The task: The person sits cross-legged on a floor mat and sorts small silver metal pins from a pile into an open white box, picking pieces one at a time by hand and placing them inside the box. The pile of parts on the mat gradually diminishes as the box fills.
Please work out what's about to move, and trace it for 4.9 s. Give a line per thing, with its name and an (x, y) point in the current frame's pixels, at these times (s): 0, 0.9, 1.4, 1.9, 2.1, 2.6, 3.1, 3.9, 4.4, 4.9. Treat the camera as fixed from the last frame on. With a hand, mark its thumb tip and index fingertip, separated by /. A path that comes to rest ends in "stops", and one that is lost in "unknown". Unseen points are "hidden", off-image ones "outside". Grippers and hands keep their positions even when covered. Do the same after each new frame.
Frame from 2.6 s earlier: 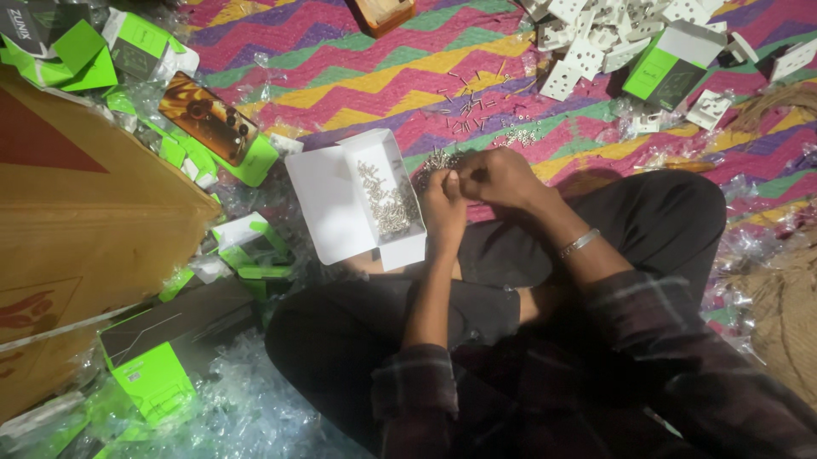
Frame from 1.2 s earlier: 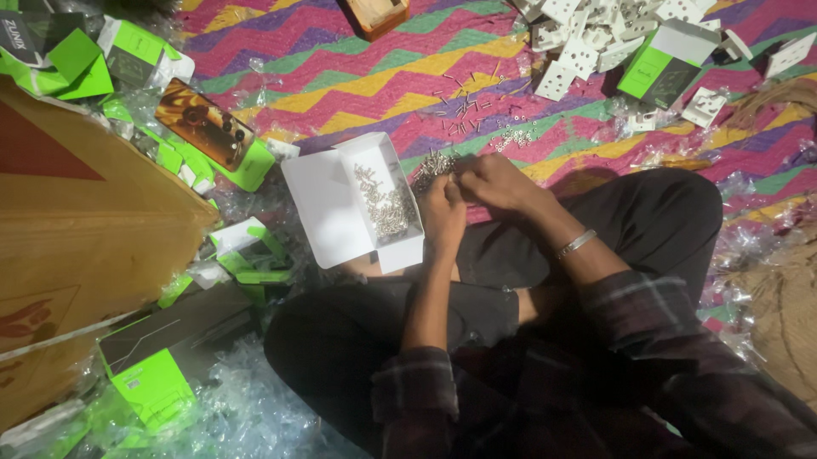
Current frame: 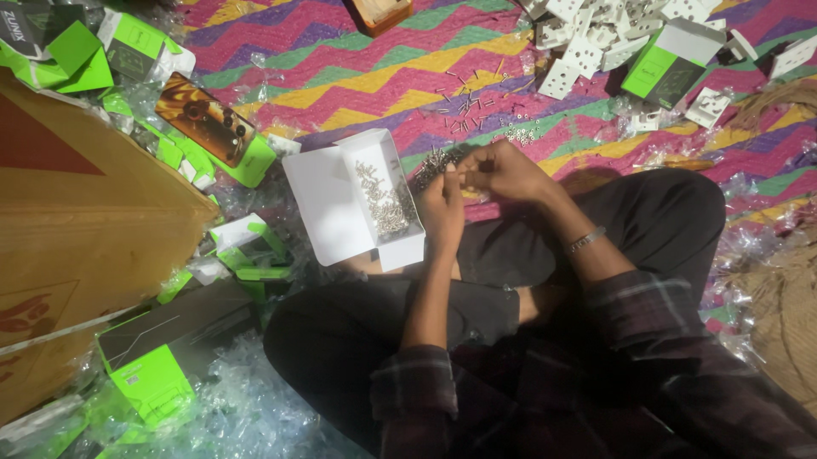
right hand: (459, 180)/(457, 179) (465, 160)/(464, 148) (446, 180)/(450, 176) (448, 169)/(449, 170) (447, 169)/(447, 169) (451, 177)/(449, 172) (466, 176)/(462, 173) (463, 164)/(463, 171) (455, 174)/(456, 178) (455, 176)/(452, 177)

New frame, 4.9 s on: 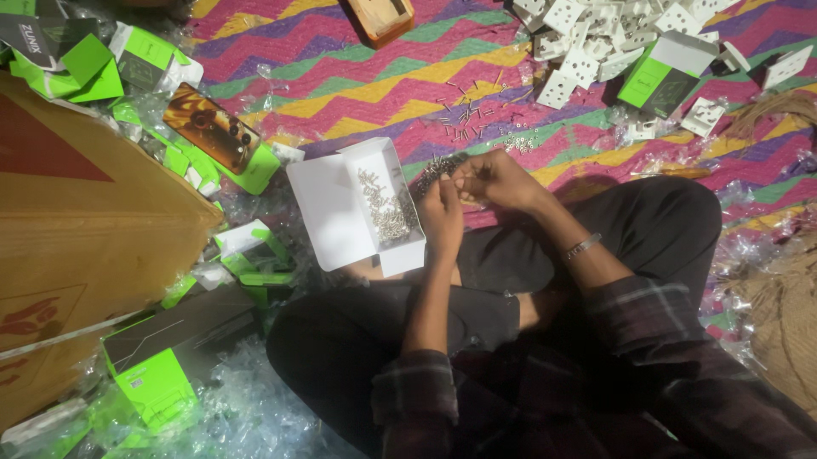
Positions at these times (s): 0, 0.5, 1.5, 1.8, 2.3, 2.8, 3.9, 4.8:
left hand: (447, 177)/(458, 183) (449, 179)/(459, 183) (453, 179)/(454, 172) (449, 177)/(458, 179) (457, 180)/(457, 189) stops
right hand: (456, 184)/(452, 185) (456, 183)/(454, 183) (456, 178)/(453, 179) (455, 180)/(452, 180) (489, 139)/(496, 142) (465, 194)/(459, 187) (452, 176)/(453, 177) (456, 174)/(465, 190)

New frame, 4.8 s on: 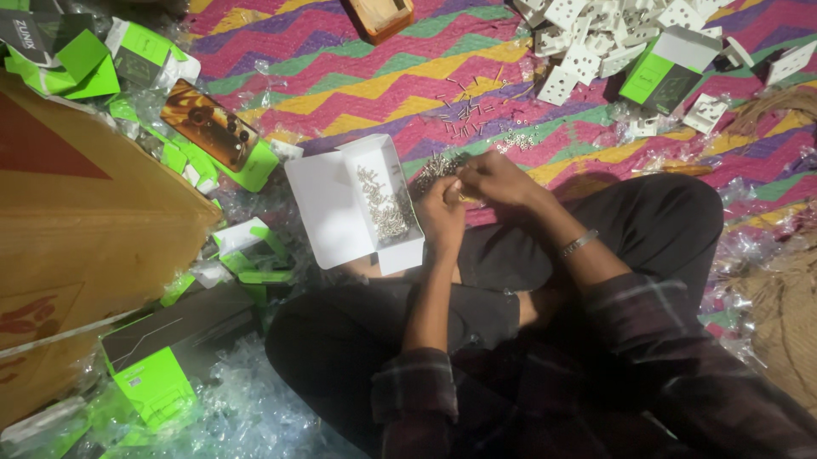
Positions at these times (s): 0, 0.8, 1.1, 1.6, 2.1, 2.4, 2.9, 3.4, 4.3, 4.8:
right hand: (456, 172)/(465, 187) (466, 145)/(473, 160) (455, 173)/(463, 185) (457, 174)/(453, 171) (456, 183)/(454, 180) (457, 177)/(455, 174) (488, 140)/(495, 136) (466, 187)/(467, 186) (453, 168)/(457, 175) (461, 191)/(458, 189)

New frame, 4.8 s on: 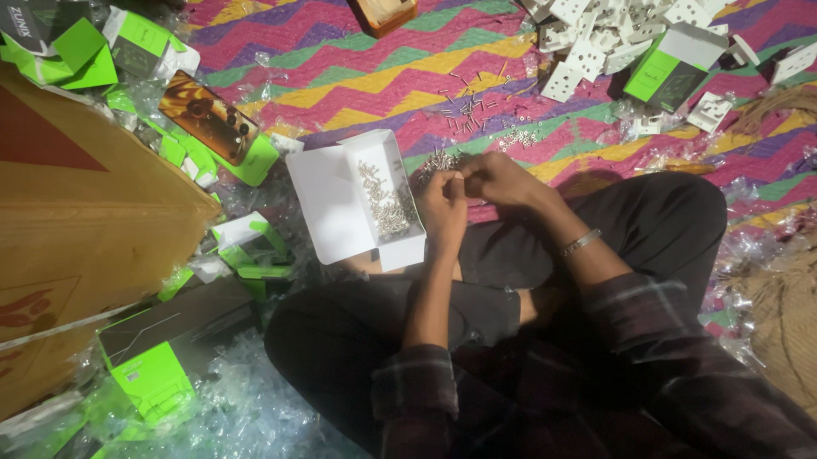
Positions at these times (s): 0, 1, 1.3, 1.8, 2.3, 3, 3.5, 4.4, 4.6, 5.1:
right hand: (462, 188)/(459, 185) (459, 167)/(458, 179) (460, 184)/(464, 187) (463, 175)/(463, 170) (461, 168)/(466, 179) (459, 170)/(464, 182) (458, 168)/(461, 177) (460, 188)/(460, 180) (463, 190)/(464, 186) (453, 168)/(460, 163)

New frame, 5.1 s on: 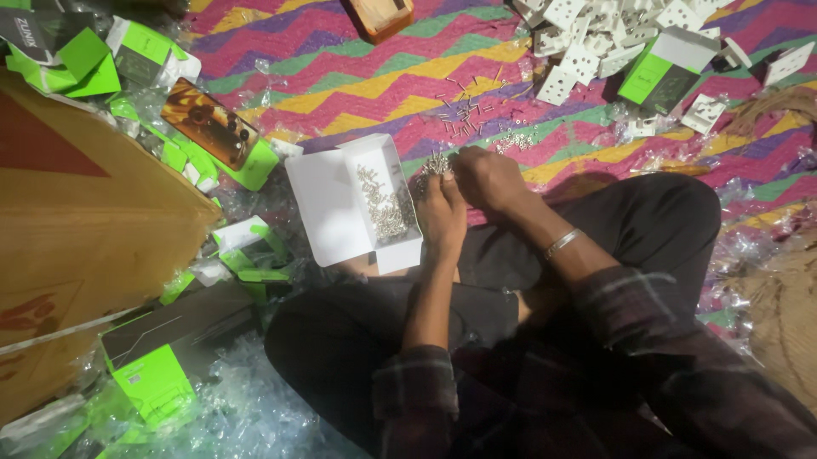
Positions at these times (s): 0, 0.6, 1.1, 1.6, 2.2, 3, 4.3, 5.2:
right hand: (451, 172)/(457, 166) (451, 179)/(455, 181) (454, 181)/(464, 180) (453, 170)/(458, 182) (451, 180)/(452, 180) (453, 174)/(449, 177) (452, 175)/(456, 161) (458, 188)/(457, 182)

